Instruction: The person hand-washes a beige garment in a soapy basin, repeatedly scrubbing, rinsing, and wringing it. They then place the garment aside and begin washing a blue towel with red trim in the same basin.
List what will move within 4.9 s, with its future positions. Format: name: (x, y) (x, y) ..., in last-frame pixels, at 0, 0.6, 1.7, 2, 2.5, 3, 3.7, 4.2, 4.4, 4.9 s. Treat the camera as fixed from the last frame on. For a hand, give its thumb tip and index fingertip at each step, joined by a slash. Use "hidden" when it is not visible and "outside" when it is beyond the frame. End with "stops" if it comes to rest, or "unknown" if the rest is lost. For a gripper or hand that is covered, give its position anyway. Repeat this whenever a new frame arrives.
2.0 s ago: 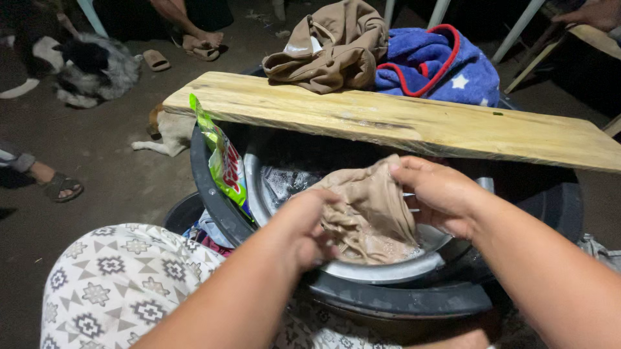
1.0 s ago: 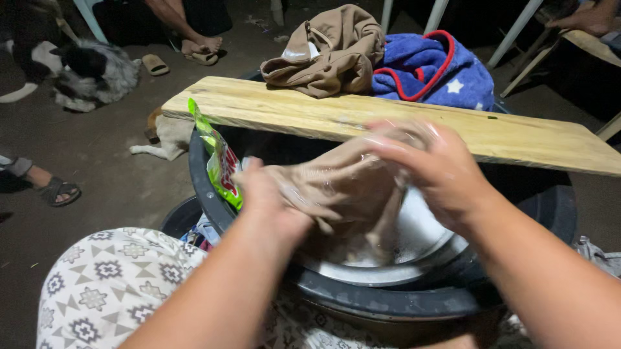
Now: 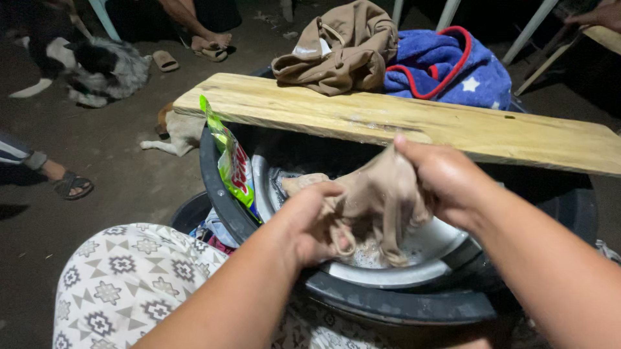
wet beige garment: (374, 199) (400, 168) (355, 173) (384, 212) (384, 192) (367, 161) (365, 157) (361, 201) (358, 208) (388, 156)
left hand: (343, 184)/(354, 200) (321, 148)/(342, 167) (358, 127)/(392, 134) (348, 157)/(368, 163) (346, 176)/(351, 205) (292, 82)/(352, 95) (346, 127)/(386, 125) (318, 153)/(347, 156) (292, 166)/(306, 178) (313, 96)/(384, 116)
right hand: (401, 140)/(386, 163) (431, 112)/(409, 109) (302, 157)/(333, 168) (379, 139)/(398, 169) (421, 130)/(381, 145) (398, 161)/(394, 110) (320, 134)/(345, 139) (382, 155)/(383, 177) (394, 172)/(381, 179) (432, 88)/(375, 97)

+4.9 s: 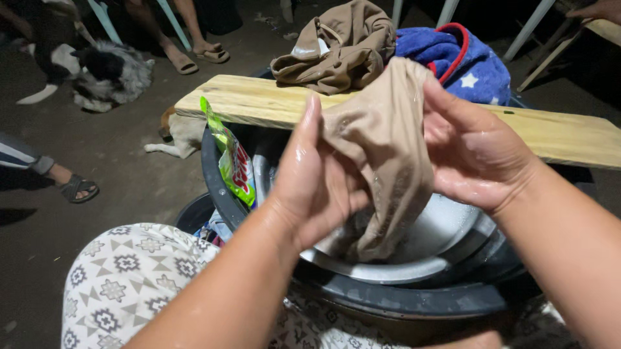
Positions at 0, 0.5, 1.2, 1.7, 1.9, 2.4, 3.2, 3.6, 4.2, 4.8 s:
wet beige garment: (386, 155) (345, 160) (382, 211) (364, 187) (385, 151) (359, 175) (351, 166) (390, 194) (382, 171) (367, 197)
left hand: (311, 96)/(382, 116) (223, 68)/(326, 83) (365, 175)/(388, 175) (322, 170)/(352, 164) (350, 160)/(382, 180) (327, 129)/(339, 129) (356, 159)/(396, 158) (355, 140)/(384, 167) (344, 119)/(378, 130) (275, 131)/(332, 129)
right hand: (428, 87)/(373, 97) (393, 212)/(398, 209) (359, 128)/(379, 149) (401, 125)/(383, 140) (405, 100)/(388, 77) (384, 192)/(382, 155) (314, 137)/(342, 163) (401, 131)/(403, 141) (414, 178)/(415, 127) (426, 136)/(397, 143)

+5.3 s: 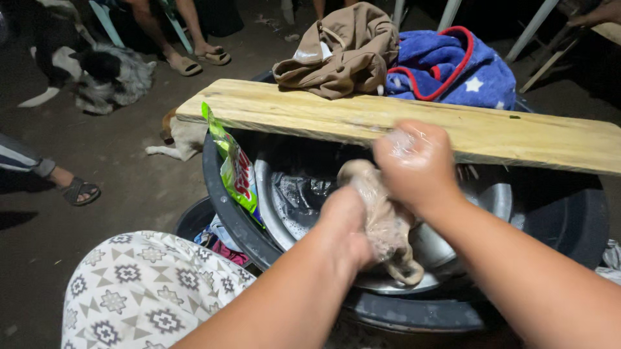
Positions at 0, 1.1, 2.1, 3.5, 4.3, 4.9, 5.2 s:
wet beige garment: (383, 218) (341, 147) (372, 189) (361, 171) (377, 162) (376, 183) (336, 164)
left hand: (380, 170)/(392, 175) (355, 142)/(405, 139) (323, 68)/(364, 103) (260, 86)/(329, 93) (303, 154)/(305, 176) (351, 110)/(350, 122) (260, 87)/(271, 93)
right hand: (379, 141)/(395, 156) (295, 149)/(332, 156) (422, 194)/(401, 192) (400, 173)/(371, 198) (416, 161)/(396, 88) (400, 192)/(375, 158) (400, 206)/(395, 207)

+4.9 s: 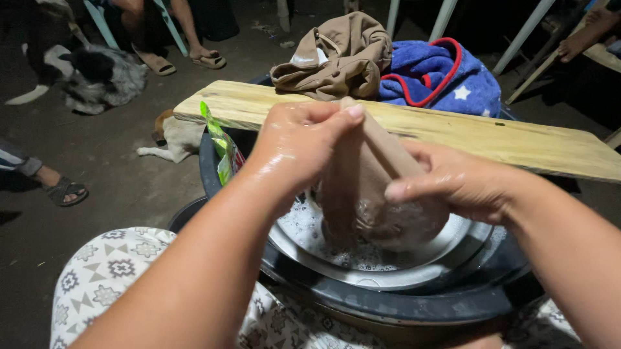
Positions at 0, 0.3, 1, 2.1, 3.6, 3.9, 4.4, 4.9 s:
wet beige garment: (374, 184) (333, 165) (377, 215) (374, 178) (358, 223) (357, 224) (360, 221) (362, 223)
left hand: (351, 111)/(349, 123) (261, 87)/(272, 93) (349, 162)/(367, 164) (316, 142)/(339, 162) (358, 245)/(320, 198) (339, 260)/(327, 204) (339, 253)/(327, 205) (338, 239)/(325, 224)
right hand: (397, 193)/(373, 160) (396, 208)/(390, 209) (363, 126)/(379, 151) (426, 146)/(404, 90) (385, 246)/(397, 239) (387, 252)/(390, 241) (391, 225)/(398, 223) (397, 205)/(398, 210)

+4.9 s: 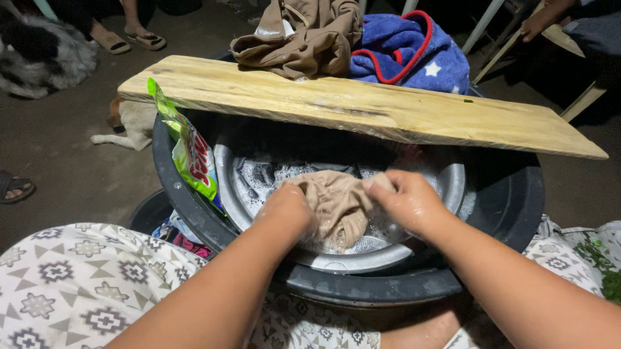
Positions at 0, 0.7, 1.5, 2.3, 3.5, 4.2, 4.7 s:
wet beige garment: (335, 206) (341, 132) (344, 195) (324, 221) (361, 180) (350, 181) (367, 137)
left hand: (311, 223)/(298, 209) (244, 27)/(310, 25) (323, 166)/(336, 172) (315, 257)/(309, 243) (320, 154)/(347, 161) (338, 168)/(348, 195) (342, 131)/(350, 147)
right hand: (368, 186)/(370, 192) (383, 209)/(372, 170) (344, 131)/(365, 155) (349, 233)/(347, 220) (314, 104)/(341, 139) (374, 132)/(357, 144) (435, 64)/(369, 80)

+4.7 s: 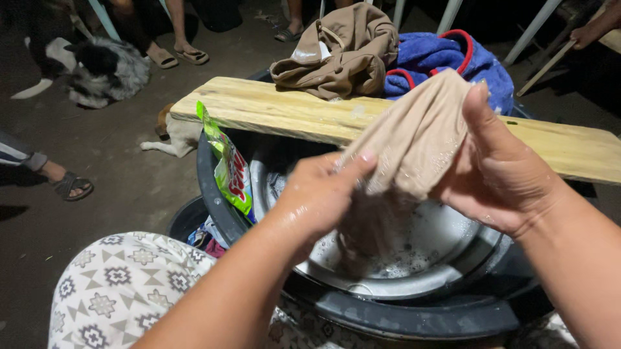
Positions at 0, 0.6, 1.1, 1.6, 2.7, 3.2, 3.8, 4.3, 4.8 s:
wet beige garment: (403, 160) (407, 178) (372, 183) (396, 218) (412, 158) (373, 193) (368, 192) (368, 202) (352, 180)
left hand: (377, 153)/(384, 167) (365, 145)/(365, 170) (286, 136)/(306, 143) (374, 180)/(382, 196) (360, 182)/(378, 196) (319, 115)/(344, 130) (343, 191)/(366, 206) (313, 130)/(327, 153) (369, 197)/(387, 201)
right hand: (480, 90)/(406, 103) (432, 140)/(413, 144) (419, 158)/(404, 149) (371, 122)/(388, 151) (524, 32)/(392, 92) (388, 225)/(383, 181) (406, 170)/(382, 143) (414, 223)/(417, 219) (309, 152)/(339, 172)

